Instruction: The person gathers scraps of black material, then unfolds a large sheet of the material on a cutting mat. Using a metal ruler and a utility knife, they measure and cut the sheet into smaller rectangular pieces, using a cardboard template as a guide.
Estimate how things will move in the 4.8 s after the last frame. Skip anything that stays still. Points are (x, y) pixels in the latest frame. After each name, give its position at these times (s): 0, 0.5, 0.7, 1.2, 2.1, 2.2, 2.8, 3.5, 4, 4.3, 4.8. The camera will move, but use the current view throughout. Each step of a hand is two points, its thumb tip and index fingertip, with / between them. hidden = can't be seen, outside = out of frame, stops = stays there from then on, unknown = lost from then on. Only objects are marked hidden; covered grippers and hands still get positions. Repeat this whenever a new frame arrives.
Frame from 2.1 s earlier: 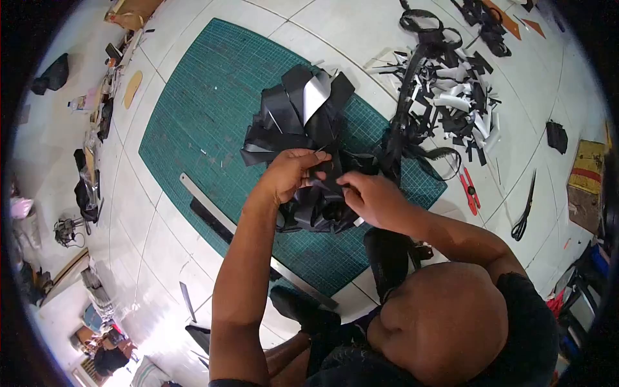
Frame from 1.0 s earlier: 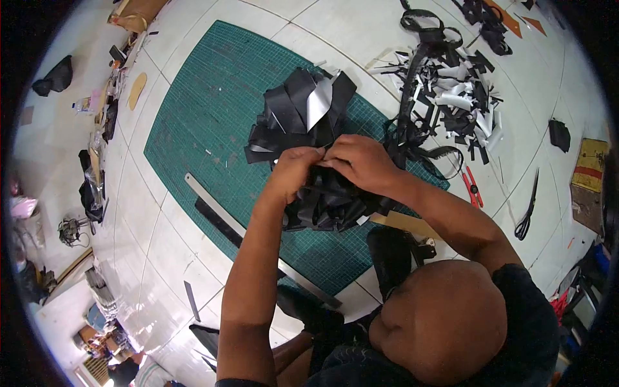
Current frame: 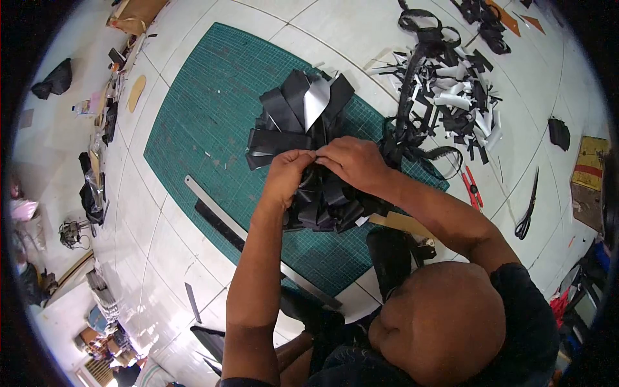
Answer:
bundle of black material strips: (317, 157) (317, 159) (315, 161) (313, 161) (321, 167) (322, 168) (324, 165) (322, 168) (331, 174) (325, 173) (321, 175)
tangle of thin black offcuts: (406, 145) (406, 145) (406, 145) (406, 145) (406, 145) (406, 145) (406, 145) (406, 145) (392, 152) (399, 146) (399, 146)
left hand: (311, 154)/(317, 156) (296, 173)/(294, 175) (292, 171)/(291, 169) (305, 170)/(299, 172) (324, 180)/(323, 179) (321, 178)/(321, 178) (317, 183)/(313, 183) (321, 177)/(319, 176) (313, 187)/(308, 191) (312, 195)/(310, 192) (294, 183)/(299, 163)
right hand: (322, 164)/(326, 153) (344, 156)/(347, 150) (340, 161)/(342, 155) (334, 163)/(332, 156) (323, 170)/(320, 167) (323, 168)/(319, 165) (329, 182)/(321, 175) (333, 177)/(335, 170) (398, 156)/(402, 144) (519, 215)/(524, 216) (518, 226)/(521, 231)

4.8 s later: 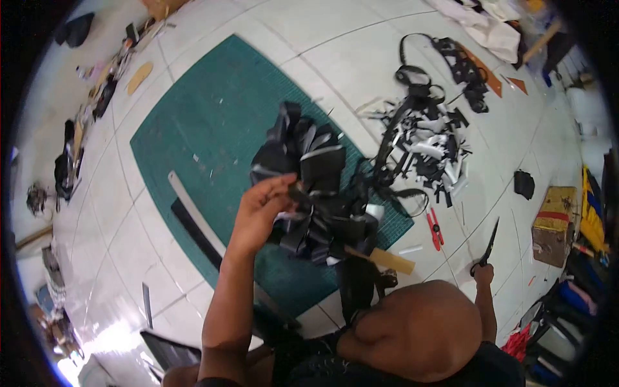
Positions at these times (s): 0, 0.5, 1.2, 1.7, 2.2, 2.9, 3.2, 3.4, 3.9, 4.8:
bundle of black material strips: (311, 193) (306, 198) (303, 191) (308, 192) (308, 190) (217, 185) (166, 232) (171, 249) (175, 340) (217, 382)
black scissors: (488, 251) (437, 206) (371, 200) (433, 117) (453, 122) (486, 224) (486, 216) hidden hidden hidden
tangle of thin black offcuts: (377, 182) (377, 182) (377, 182) (394, 160) (433, 143) stops
left hand: (288, 196)/(293, 180) (277, 195)/(281, 195) (307, 201)/(309, 191) (308, 192)/(282, 175) (318, 197)/(275, 174) (201, 187)/(186, 162) (155, 242)/(141, 218) (164, 263)/(146, 245) (175, 350)/(162, 346) (220, 386)/outside
right hand: (477, 265)/(479, 269) (428, 218)/(439, 211) (363, 229)/(371, 210) (408, 141)/(423, 137) (453, 138)/(460, 129) (475, 235)/(483, 241) (484, 239)/(492, 237) (452, 158)/(451, 145) (193, 188)/(186, 175) (201, 179)/(193, 164)

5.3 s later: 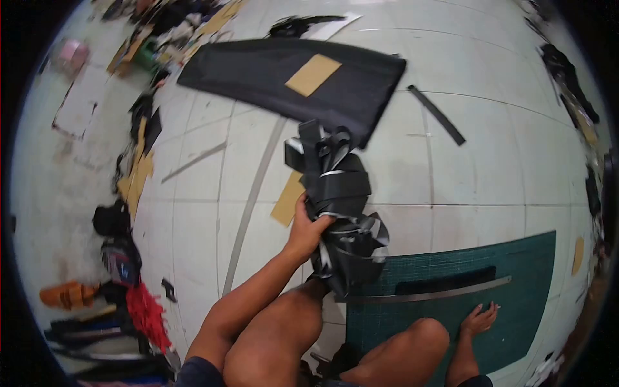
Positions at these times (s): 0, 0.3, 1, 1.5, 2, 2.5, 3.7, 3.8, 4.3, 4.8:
bundle of black material strips: (339, 213) (355, 197) (408, 217) (463, 352) (438, 369) (437, 371) outside outside outside outside
left hand: (332, 216)/(312, 191) (361, 199)/(346, 166) (416, 227)/(426, 187) (467, 346)/(505, 314) (442, 369)/(472, 334) (433, 382)/(460, 343) (424, 304)/(448, 284) (417, 294)/(441, 279) (411, 282)/(431, 276) (408, 279)/(429, 273)
right hand: (483, 305)/(494, 303) (481, 309)/(493, 305) (479, 312)/(492, 315) (432, 378)/(438, 367) (438, 379)/(441, 359) (431, 370)/(438, 357) outside outside outside outside

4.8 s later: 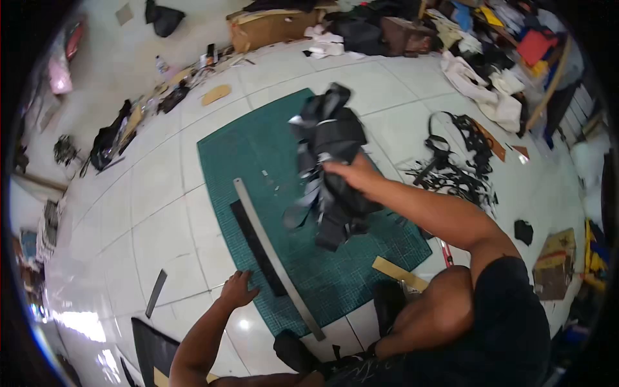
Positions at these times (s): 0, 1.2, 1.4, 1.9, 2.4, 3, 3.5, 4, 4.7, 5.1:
bundle of black material strips: (331, 166) (311, 177) (417, 157) (542, 216) (520, 229) stops
long metal ruler: (273, 259) (273, 259) (273, 259) (273, 259) (273, 259) (273, 259) (273, 259) (273, 259) (291, 249) (315, 220)
long cardboard strip template: (401, 275) (401, 275) (401, 275) (401, 275) (392, 269) (395, 250) (358, 273) (343, 280) (311, 261) hidden
wide black material offcut: (257, 249) (257, 249) (257, 249) (257, 249) (257, 249) (256, 249) (256, 249) (259, 246) (224, 261) (226, 263)
left hand: (258, 291)/(249, 273) (258, 293)/(253, 273) (257, 290)/(252, 272) (256, 288)/(248, 271) (254, 292)/(245, 275) (276, 274)/(261, 269) (278, 262)/(261, 264) (273, 263)/(270, 261) (224, 273)/(227, 265) (228, 268)/(232, 261)
right hand: (326, 167)/(332, 147) (333, 181)/(337, 155) (431, 153)/(437, 143) (554, 199)/(564, 200) (381, 272)/(390, 257) (375, 232)/(376, 229) (330, 254)/(328, 251) (305, 299)/(298, 285) (303, 268)/(309, 254) (338, 230)/(335, 215)

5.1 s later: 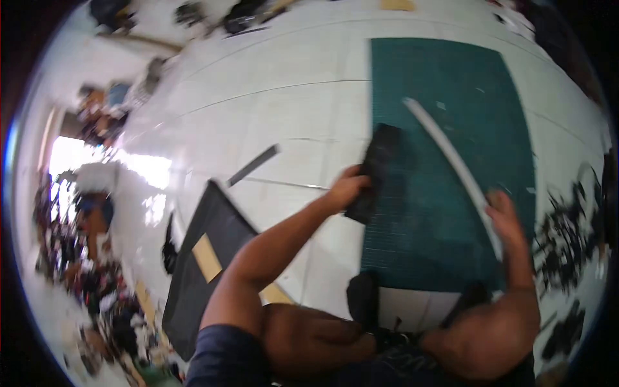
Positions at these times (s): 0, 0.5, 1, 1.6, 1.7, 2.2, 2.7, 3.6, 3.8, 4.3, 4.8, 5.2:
long metal ruler: (469, 184) (499, 260) (502, 273) (502, 273) (502, 273) (502, 273) (502, 273) (502, 273) (502, 273) (470, 274) (482, 240) (510, 236)
wide black material offcut: (373, 174) (366, 170) (419, 178) (557, 240) (568, 250) (597, 267) (597, 268) (597, 268) (597, 268) (597, 268) hidden hidden
green cutting mat: (447, 160) (447, 160) (447, 160) (447, 160) (447, 160) (447, 160) (447, 162) (427, 143) (425, 147) (414, 144) stops
left hand: (371, 181)/(375, 174) (364, 174)/(368, 165) (419, 177)/(422, 156) (462, 250)/(470, 238) (428, 230)/(434, 221) (374, 219)/(376, 206) (378, 238)/(372, 220) (352, 238)/(350, 200) (337, 220)/(334, 188) (301, 198)/(296, 186) (266, 208)/(256, 206) (266, 234)/(245, 230)
right hand: (486, 209)/(489, 192) (503, 261)/(507, 246) (509, 276)/(510, 263) (563, 241)/(558, 229) (577, 251)/(576, 244) (583, 249)/(592, 251) (516, 246)/(527, 240) (506, 226)/(517, 234) (490, 229)/(506, 223) (450, 271)/(461, 263) (483, 252)/(487, 249) (516, 253)/(525, 250)

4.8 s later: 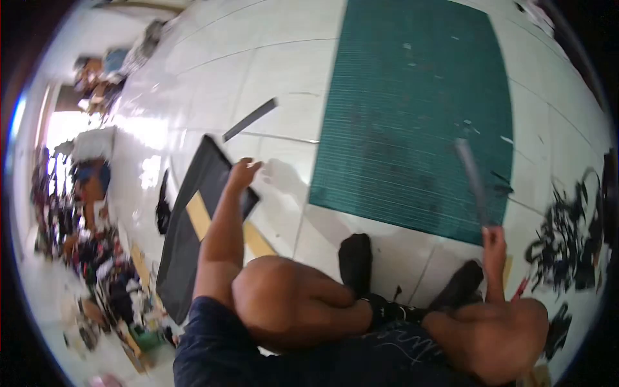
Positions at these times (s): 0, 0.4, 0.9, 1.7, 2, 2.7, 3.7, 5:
long metal ruler: (484, 218) (512, 218) stops
large folded black sheet: (195, 227) (195, 227) (192, 228) (190, 230) (188, 228) (251, 188) (355, 173) (407, 146)
rectangular cardboard template: (198, 215) (198, 215) (198, 215) (194, 210) (193, 207) (283, 167) (464, 141) (467, 130)
left hand: (261, 163)/(250, 161) (259, 190)/(238, 186) (248, 191)/(242, 184) (216, 198)/(219, 194) (215, 192)/(217, 186) (441, 158)/(438, 131) (274, 239)/(282, 250) (279, 212)/(277, 205)
right hand: (483, 231)/(486, 228) (515, 239)/(524, 237) (516, 233)/(522, 230) (522, 236)/(526, 233) (526, 230)/(529, 226) (460, 119)/(457, 140) (572, 186)/(577, 183) (483, 336)/(482, 334)

